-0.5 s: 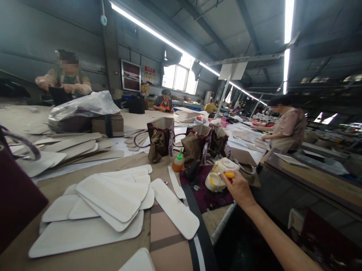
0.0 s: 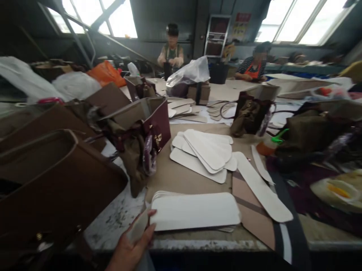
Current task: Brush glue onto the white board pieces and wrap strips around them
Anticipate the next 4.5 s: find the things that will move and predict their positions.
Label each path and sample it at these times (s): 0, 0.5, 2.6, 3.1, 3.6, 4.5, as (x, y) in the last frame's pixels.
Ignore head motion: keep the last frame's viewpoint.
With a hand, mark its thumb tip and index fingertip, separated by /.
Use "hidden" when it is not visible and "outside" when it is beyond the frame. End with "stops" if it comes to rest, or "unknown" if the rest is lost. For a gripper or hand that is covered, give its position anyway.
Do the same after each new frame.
yellow-handled glue brush: (327, 212) (235, 221) (182, 247) (165, 242) (187, 244) (170, 199)
bundle of white strips: (139, 228) (137, 267) hidden (140, 239) (139, 247) (138, 262)
thin white strip: hidden hidden hidden hidden (168, 264) (175, 215)
left hand: (150, 225)/(150, 213) (140, 239)/(148, 227) unknown

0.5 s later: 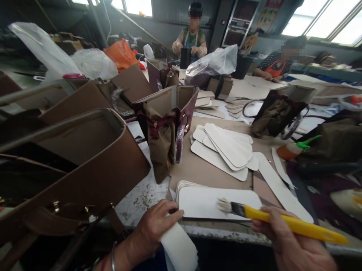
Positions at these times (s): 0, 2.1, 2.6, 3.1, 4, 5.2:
yellow-handled glue brush: (277, 220) (236, 237) (213, 229) (240, 235) (198, 190) (257, 198)
bundle of white strips: (179, 247) hidden (186, 223) (182, 230) (177, 242) hidden
thin white strip: hidden hidden hidden (221, 250) (207, 205) (211, 205)
right hand: (268, 214)/(265, 211) (233, 238)/(226, 228) (191, 232)/(199, 234) (222, 217)/(220, 220) (198, 195)/(201, 198) (248, 204)/(256, 207)

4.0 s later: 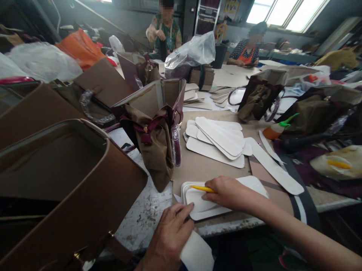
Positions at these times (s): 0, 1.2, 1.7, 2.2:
yellow-handled glue brush: (205, 189) (259, 182) (260, 179) (270, 188)
bundle of white strips: (197, 254) hidden hidden (202, 244)
thin white strip: (218, 203) (219, 200) (218, 199) (226, 198)
right hand: (206, 195)/(209, 197) (253, 191)/(260, 191) (257, 190)/(262, 185) (274, 192)/(269, 194)

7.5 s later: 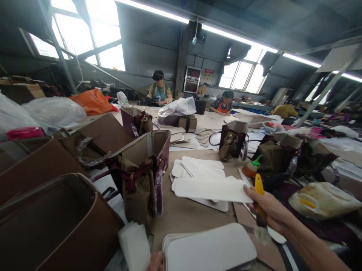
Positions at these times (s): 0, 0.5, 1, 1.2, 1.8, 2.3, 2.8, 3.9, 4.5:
yellow-handled glue brush: (260, 202) (244, 214) (211, 262) (222, 263) (263, 247) outside outside (223, 267) (186, 249)
white rounded board piece: (214, 189) (194, 199) stops
thin white strip: (214, 189) (194, 199) stops
right hand: (241, 187)/(247, 194) (235, 197)/(233, 207) (197, 255)/(199, 262) (207, 258)/(210, 258) (249, 240)/(248, 237) outside/(237, 257) outside outside (187, 261)/(192, 261)

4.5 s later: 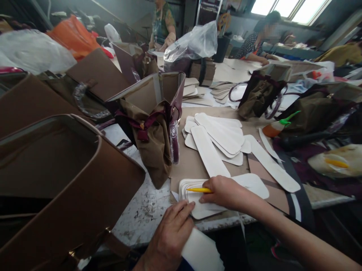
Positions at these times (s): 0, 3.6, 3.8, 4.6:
yellow-handled glue brush: (202, 190) (312, 217) (312, 224) (319, 226)
bundle of white strips: (201, 252) (163, 216) (151, 209) (153, 205)
white rounded board piece: (229, 196) (237, 210) (221, 211) (223, 212)
thin white strip: (232, 209) (233, 204) (216, 205) (220, 208)
left hand: (191, 226)/(194, 222) (186, 225)/(185, 205) (184, 217)/(176, 201) (185, 215)/(174, 195)
right hand: (203, 199)/(208, 199) (281, 207)/(276, 205) (285, 216)/(282, 221) (289, 216)/(288, 230)

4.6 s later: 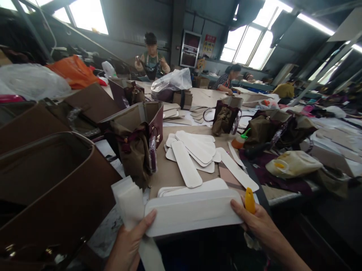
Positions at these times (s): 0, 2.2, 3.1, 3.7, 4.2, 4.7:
yellow-handled glue brush: (250, 205) (232, 184) (205, 199) (229, 200) (226, 211) (204, 215)
bundle of white strips: (130, 205) hidden (166, 245) (167, 244) (167, 242) (167, 246)
white rounded board piece: (195, 213) (190, 146) stops
thin white strip: (195, 213) (190, 146) stops
right hand: (231, 200)/(236, 215) (224, 181)/(228, 189) (188, 193)/(194, 199) (217, 195)/(219, 195) (216, 204)/(214, 197) (191, 210)/(190, 203)

